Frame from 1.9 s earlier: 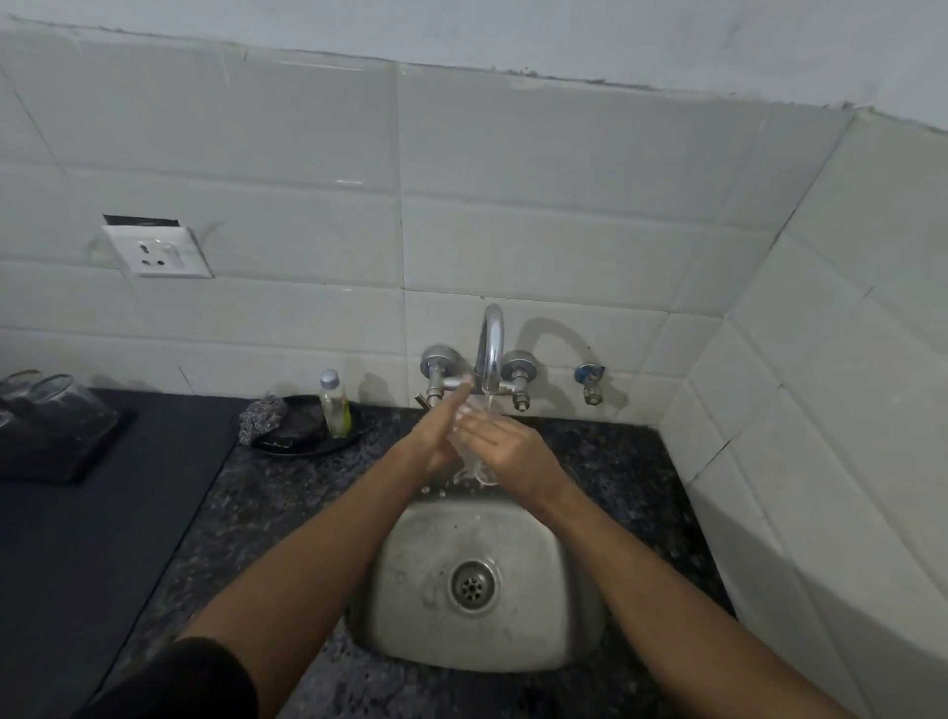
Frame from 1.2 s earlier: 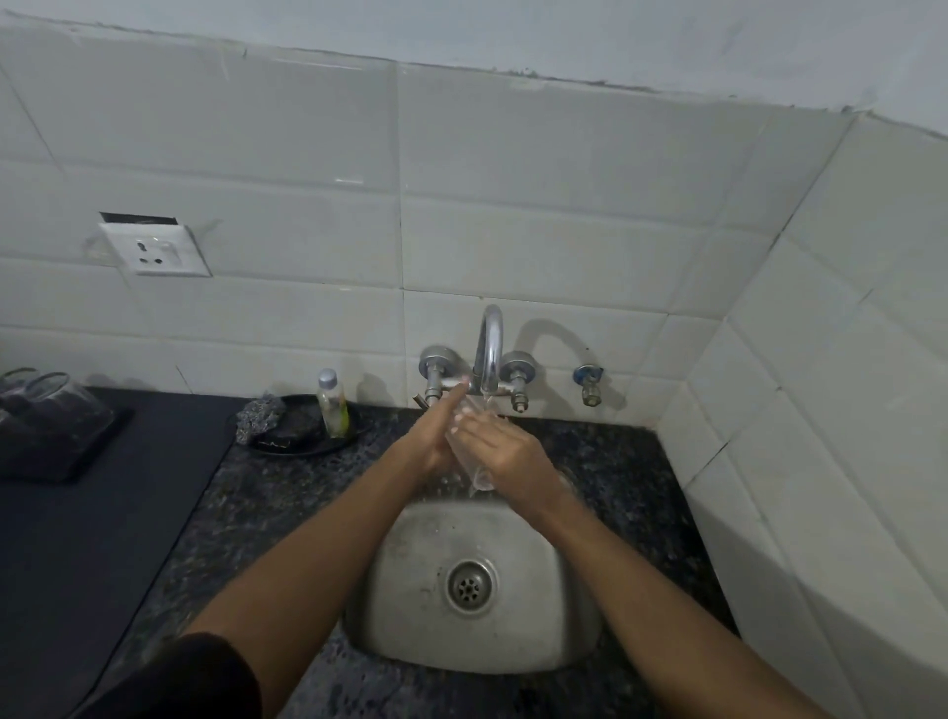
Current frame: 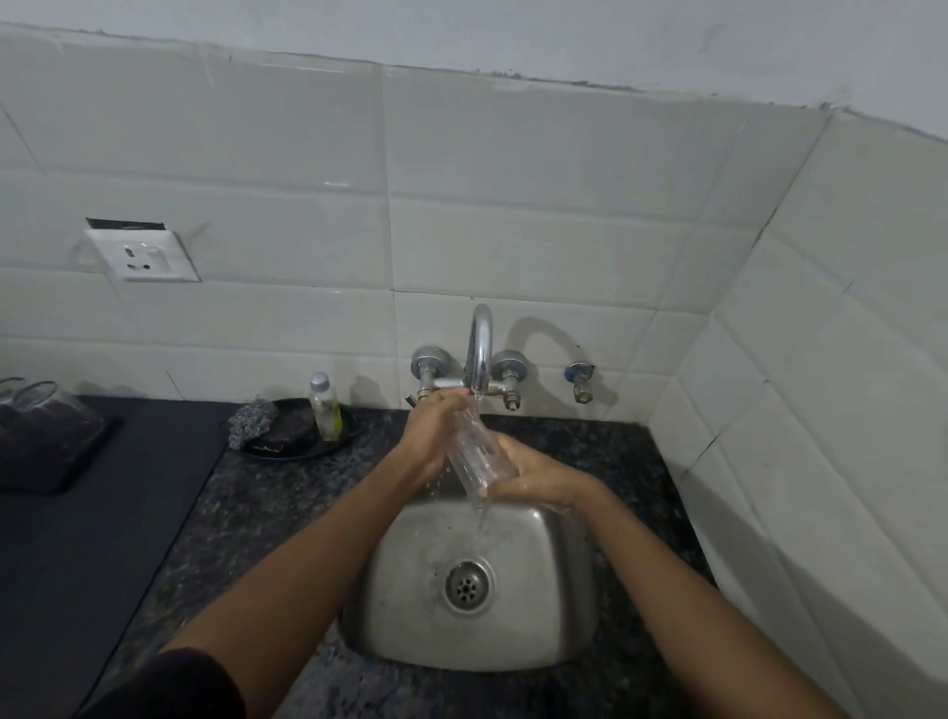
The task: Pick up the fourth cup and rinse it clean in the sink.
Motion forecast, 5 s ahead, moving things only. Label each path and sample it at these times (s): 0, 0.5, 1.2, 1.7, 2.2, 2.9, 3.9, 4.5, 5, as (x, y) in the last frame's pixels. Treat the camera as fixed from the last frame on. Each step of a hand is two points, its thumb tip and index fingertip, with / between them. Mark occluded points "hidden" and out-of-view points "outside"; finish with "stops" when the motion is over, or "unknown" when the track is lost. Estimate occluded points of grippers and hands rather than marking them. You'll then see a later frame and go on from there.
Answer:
clear glass cup: (478, 452) (498, 456) (490, 438) (484, 436) (485, 440) (487, 427) (479, 433) (464, 442) (465, 438)
left hand: (472, 405)/(475, 402) (488, 444)/(498, 406) (474, 460)/(489, 412) (466, 456)/(474, 415) (480, 454)/(484, 414) (464, 443)/(469, 409) (481, 449)/(476, 414) (475, 415)/(486, 423) (468, 420)/(487, 430)
right hand: (477, 500)/(467, 435) (484, 462)/(489, 462) (478, 464)/(494, 419) (476, 460)/(487, 408) (463, 470)/(479, 442) (470, 449)/(488, 402) (473, 462)/(472, 411) (495, 451)/(461, 418) (487, 454)/(469, 454)

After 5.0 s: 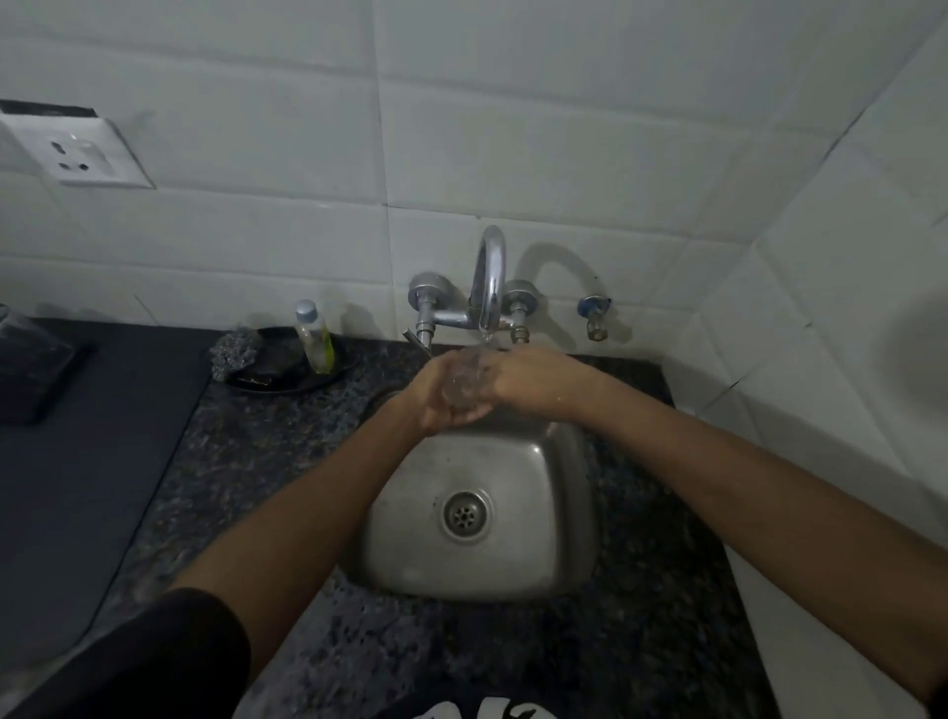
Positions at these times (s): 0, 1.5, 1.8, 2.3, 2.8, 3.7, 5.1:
left hand: (473, 358)/(494, 370) (463, 363)/(479, 361) (469, 368)/(486, 365) (458, 371)/(481, 366) (498, 373)/(512, 379) (461, 375)/(493, 383) (431, 339)/(413, 339)
right hand: (494, 398)/(474, 397) (478, 401)/(485, 390) (505, 383)/(501, 383) (460, 410)/(472, 403) (499, 409)/(497, 412) (477, 422)/(471, 414) (452, 415)/(483, 375)

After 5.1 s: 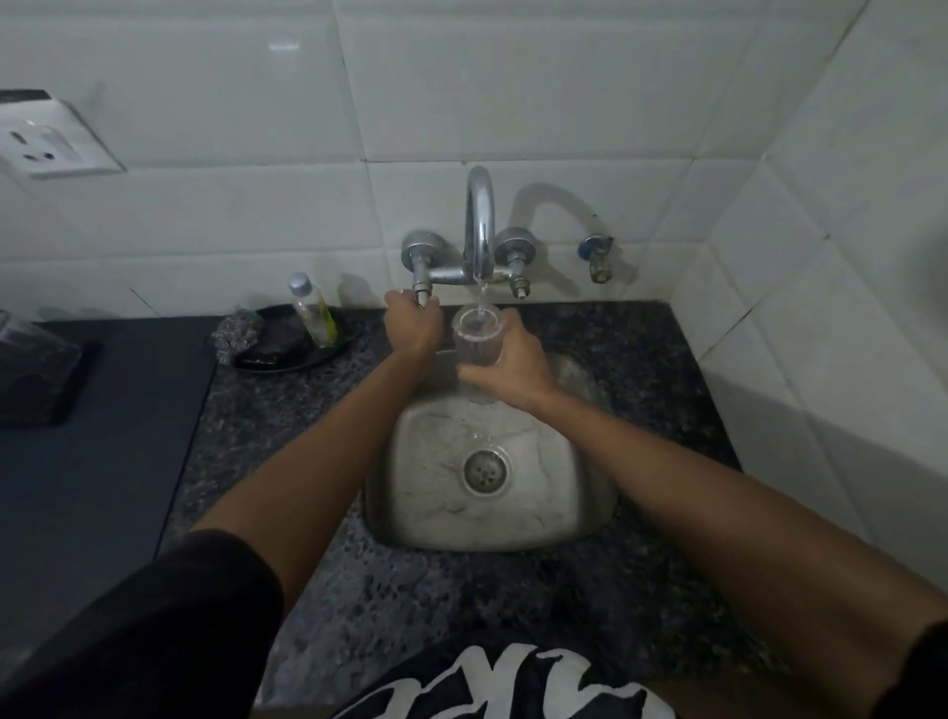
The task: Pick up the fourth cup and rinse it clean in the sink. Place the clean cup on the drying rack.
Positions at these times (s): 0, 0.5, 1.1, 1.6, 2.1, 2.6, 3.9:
clear glass cup: (477, 342) (481, 336) (498, 333) (513, 325) (519, 321) (516, 322) (431, 372)
chrome tap lever handle: (418, 301) (425, 301) (422, 312) (425, 324) (422, 324) (424, 312) (424, 312)
left hand: (428, 299)/(411, 301) (423, 305)/(423, 292) (428, 330)/(417, 295) (443, 340)/(432, 301) (439, 343)/(426, 305) (447, 343)/(434, 304) (353, 400)/(331, 361)
right hand: (457, 372)/(484, 329) (456, 361)/(479, 316) (467, 351)/(497, 308) (483, 344)/(514, 307) (485, 339)/(517, 301) (481, 340)/(514, 299) (404, 397)/(423, 349)

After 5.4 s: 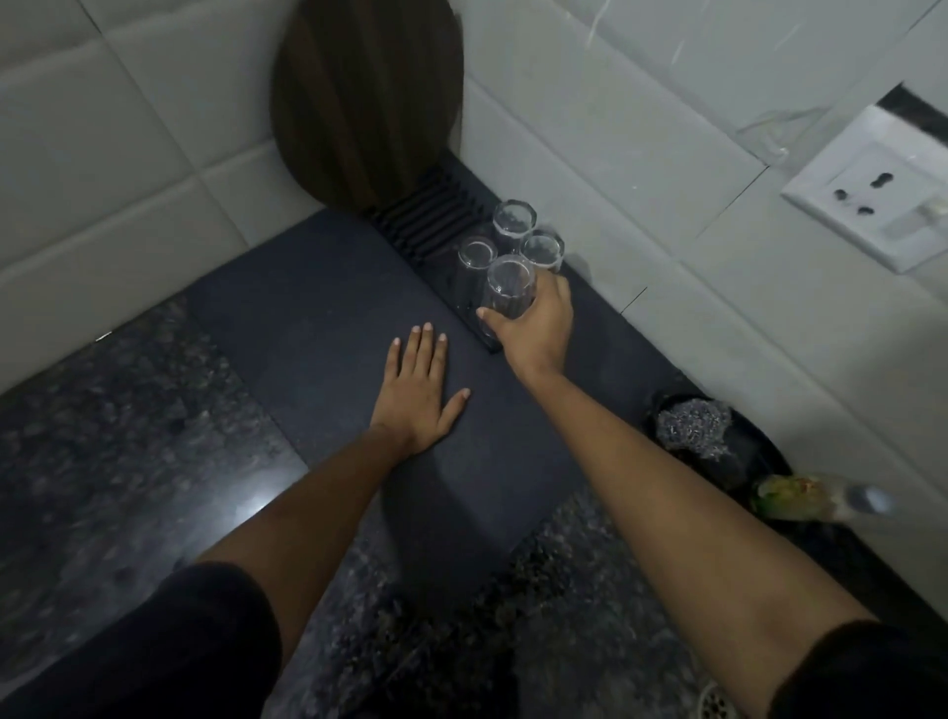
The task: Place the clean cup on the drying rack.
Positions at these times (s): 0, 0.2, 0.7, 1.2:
left hand: (465, 387)/(438, 336) (465, 386)/(437, 336) (465, 387)/(437, 337) (487, 395)/(464, 339)
right hand: (479, 312)/(522, 277) (478, 311)/(524, 277) (479, 311)/(527, 278) (532, 318)/(568, 288)

